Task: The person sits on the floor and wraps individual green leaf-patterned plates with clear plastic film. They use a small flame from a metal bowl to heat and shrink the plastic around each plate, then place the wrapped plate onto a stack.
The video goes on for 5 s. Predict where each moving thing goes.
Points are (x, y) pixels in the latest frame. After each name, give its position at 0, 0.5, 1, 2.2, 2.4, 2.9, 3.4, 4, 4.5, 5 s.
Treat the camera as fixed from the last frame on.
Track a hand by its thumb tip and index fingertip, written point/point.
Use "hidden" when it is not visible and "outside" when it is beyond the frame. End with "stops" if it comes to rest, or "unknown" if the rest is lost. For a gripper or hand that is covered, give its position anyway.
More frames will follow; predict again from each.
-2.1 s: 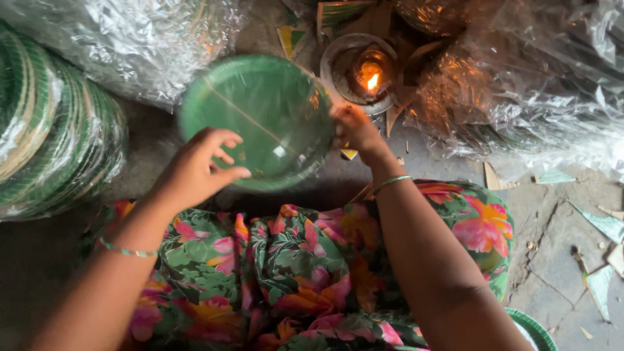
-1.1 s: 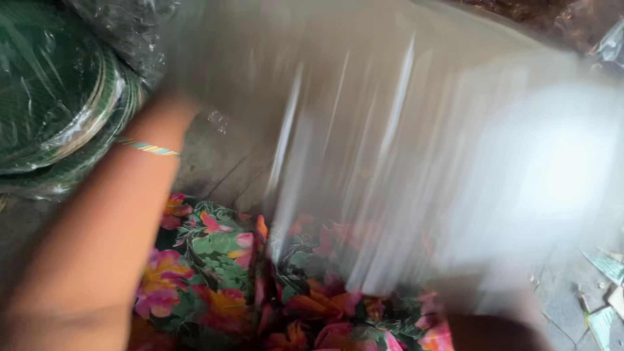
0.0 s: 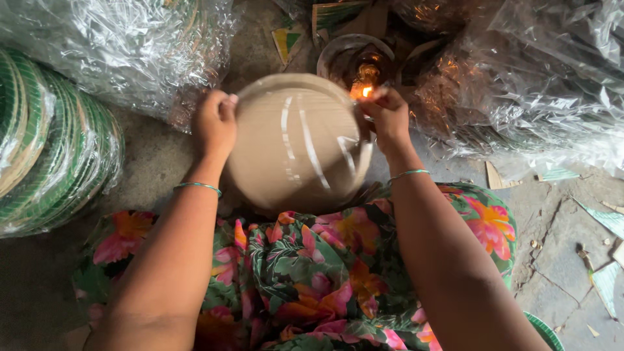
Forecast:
plastic-wrapped pack of green leaf-patterned plates: (297, 143) (307, 178) (296, 147) outside outside outside stops
plastic-wrapped pack of green leaf-patterned plates: hidden hidden hidden outside outside outside hidden (247, 125) (251, 129) (242, 129)
left hand: (235, 87)/(228, 93) (277, 125)/(270, 119) (243, 137)/(239, 139) outside (18, 141)/outside outside unknown

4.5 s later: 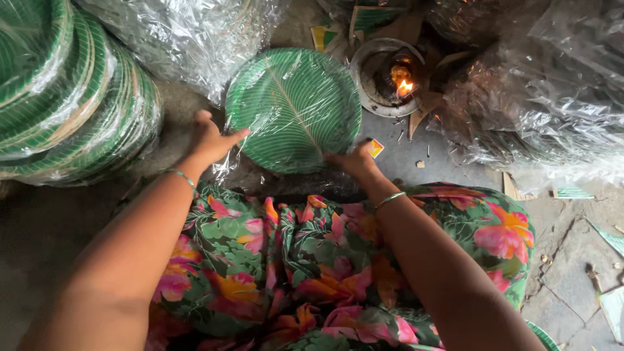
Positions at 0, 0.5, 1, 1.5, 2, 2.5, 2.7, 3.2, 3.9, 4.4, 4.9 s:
plastic-wrapped pack of green leaf-patterned plates: (293, 112) (292, 107) (393, 114) (322, 128) (337, 136) (329, 131) (330, 143) (343, 141) (317, 127) (305, 112) (288, 117)
left hand: (259, 126)/(220, 109) (248, 135)/(249, 138) outside (268, 59)/(268, 54) (317, 66)/(314, 67) (279, 54)/(277, 51) (281, 77)/(281, 74) (247, 74)/(249, 76) (269, 108)/(253, 104) (272, 151)/(256, 119) (247, 171)/(230, 179)
right hand: (318, 146)/(356, 133) (363, 136)/(358, 136) (419, 40)/(410, 60) (371, 92)/(382, 90) (392, 97)/(406, 98) (362, 104)/(357, 98) (318, 99)/(320, 97) (369, 81)/(368, 75) (388, 94)/(384, 99) (373, 100)/(368, 96) (337, 171)/(341, 175)

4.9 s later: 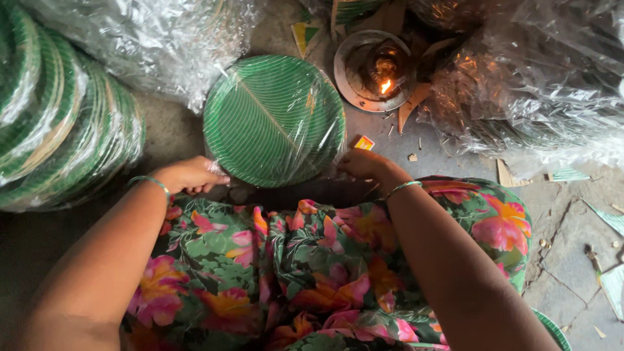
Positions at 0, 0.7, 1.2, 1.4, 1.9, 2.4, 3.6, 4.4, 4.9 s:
plastic-wrapped pack of green leaf-patterned plates: (275, 121) (321, 15) (311, 136) (326, 137) (301, 136) (323, 150) outside outside outside
left hand: (238, 179)/(222, 187) (199, 15)/(199, 22) (247, 78)/(243, 83) (272, 85)/(269, 88) (238, 61)/(237, 59) (307, 66)/(306, 67) (63, 192)/(33, 181) outside outside
right hand: (330, 171)/(335, 175) (389, 79)/(383, 94) (370, 90)/(367, 86) (383, 91)/(396, 88) (352, 112)/(351, 101) (337, 91)/(341, 92) (370, 93)/(367, 89) (358, 97)/(355, 96) (344, 112)/(342, 108)

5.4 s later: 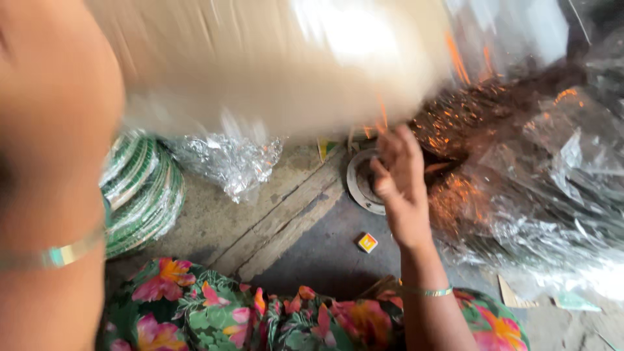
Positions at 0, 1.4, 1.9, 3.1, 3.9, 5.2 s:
plastic-wrapped pack of green leaf-patterned plates: (273, 59) (290, 201) (344, 302) (325, 238) (294, 253) (291, 212)
left hand: (54, 2)/outside (254, 229)/(258, 231) (169, 182)/(168, 171) (325, 169)/(317, 171) (239, 152)/(248, 168) (261, 221)/(243, 173)
right hand: (384, 185)/(389, 148) (340, 240)/(340, 244) (475, 206)/(457, 198) (387, 204)/(398, 205) (264, 200)/(267, 184) (350, 229)/(369, 218)

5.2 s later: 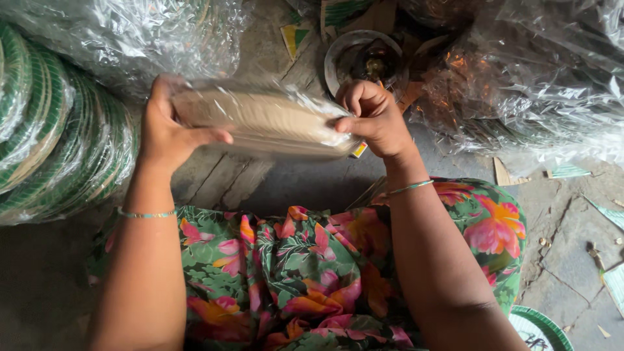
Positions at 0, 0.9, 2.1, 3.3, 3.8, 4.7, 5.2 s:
plastic-wrapped pack of green leaf-patterned plates: (263, 122) (274, 143) (295, 130) (298, 157) (312, 135) outside outside
left hand: (230, 139)/(194, 83) (239, 205)/(239, 202) (226, 64)/(222, 73) (319, 81)/(314, 76) (269, 124)/(247, 115) outside outside
right hand: (334, 130)/(355, 115) (329, 195)/(323, 195) (357, 81)/(358, 83) (326, 103)/(327, 102) (376, 84)/(378, 85) (343, 98)/(340, 97) (349, 117)/(346, 114)

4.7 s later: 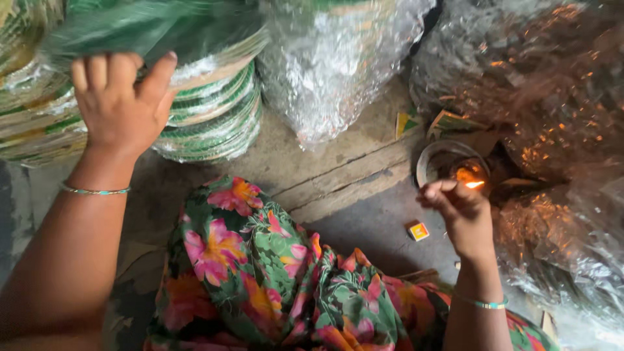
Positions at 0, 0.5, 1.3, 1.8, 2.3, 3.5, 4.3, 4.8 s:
plastic-wrapped pack of green leaf-patterned plates: (158, 39) (161, 16) (161, 16) (161, 16) (161, 16) (161, 16) hidden hidden
plastic-wrapped pack of green leaf-patterned plates: hidden outside outside (373, 155) (341, 187) (385, 254) (376, 198) (385, 216)
left hand: (171, 89)/(170, 60) (309, 41)/outside (327, 19)/(350, 5) (295, 118)/(310, 118) (297, 180)/(296, 157) (269, 186)/(268, 180) (370, 124)/(367, 119) (400, 149)/(392, 147)
right hand: (433, 193)/(431, 191) (427, 211)/(424, 206) (418, 217)/(415, 209) (403, 226)/(405, 200) (386, 215)/(393, 221) (514, 281)/(506, 257) (437, 187)/(442, 194) (457, 197)/(474, 207)

